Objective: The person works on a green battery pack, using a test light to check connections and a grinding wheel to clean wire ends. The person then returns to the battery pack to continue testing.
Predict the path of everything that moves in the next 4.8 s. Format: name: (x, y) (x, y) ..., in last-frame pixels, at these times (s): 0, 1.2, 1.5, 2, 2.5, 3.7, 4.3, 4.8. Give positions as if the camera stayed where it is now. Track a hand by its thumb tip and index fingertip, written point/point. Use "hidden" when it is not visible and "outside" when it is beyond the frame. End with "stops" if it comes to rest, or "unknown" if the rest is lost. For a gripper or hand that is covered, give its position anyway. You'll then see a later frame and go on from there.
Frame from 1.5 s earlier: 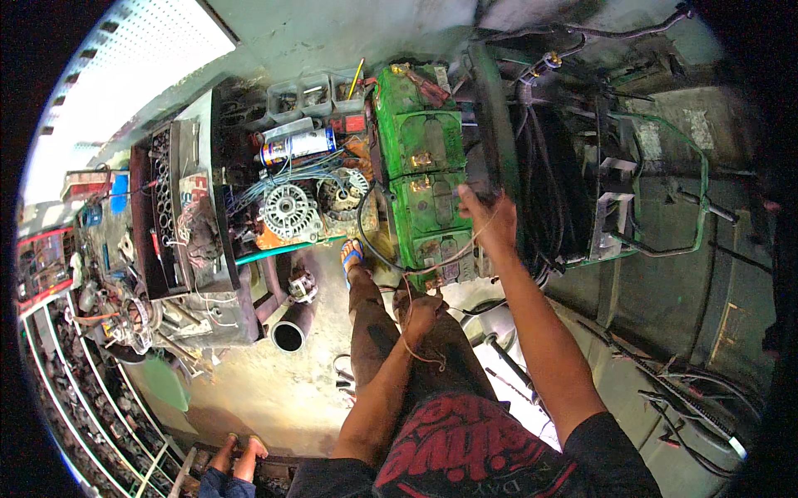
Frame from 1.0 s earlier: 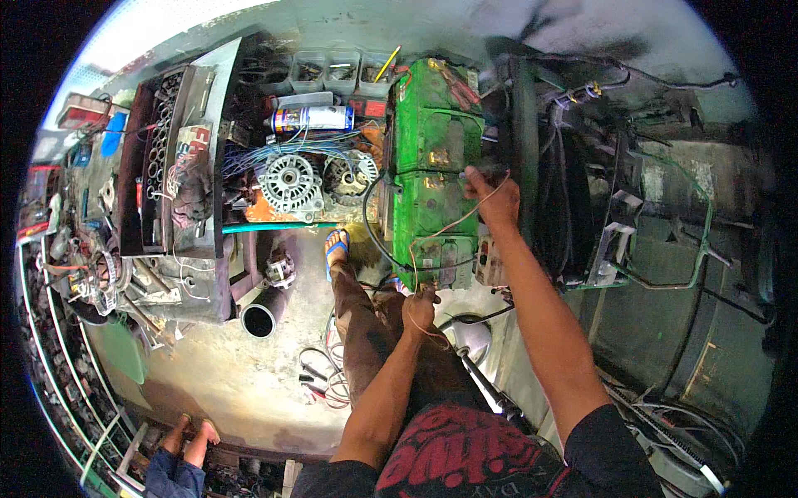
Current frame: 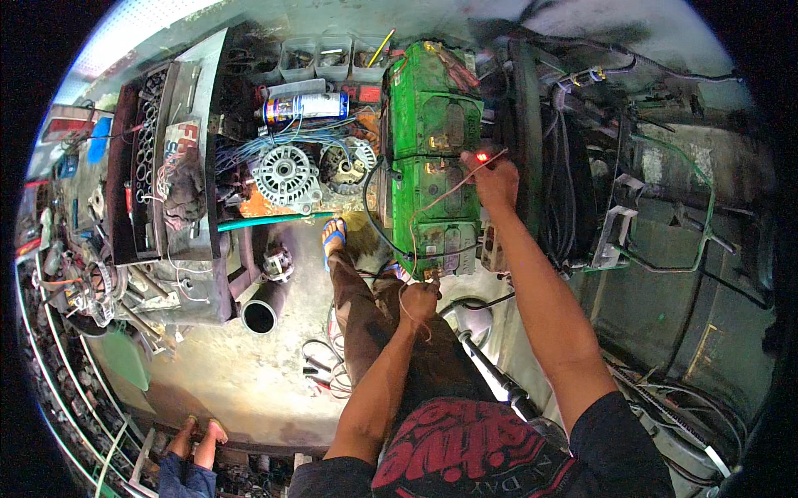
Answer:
test light with clear handle, wire and alligator clip: (484, 158) (482, 170) (485, 166) (487, 163) (488, 163) (487, 160) (489, 158) (570, 233)
left hand: (439, 283)/(436, 297) (444, 287)/(436, 300) (442, 284)/(439, 300) (443, 286)/(440, 298) (442, 284)/(441, 295) (443, 285)/(438, 299) (444, 287)/(439, 298) (441, 273)/(436, 262)
right hand: (463, 154)/(473, 171) (464, 166)/(475, 180) (465, 161)/(475, 175) (469, 158)/(477, 170) (467, 159)/(476, 170) (466, 155)/(477, 167) (472, 159)/(480, 171) (591, 226)/(560, 224)

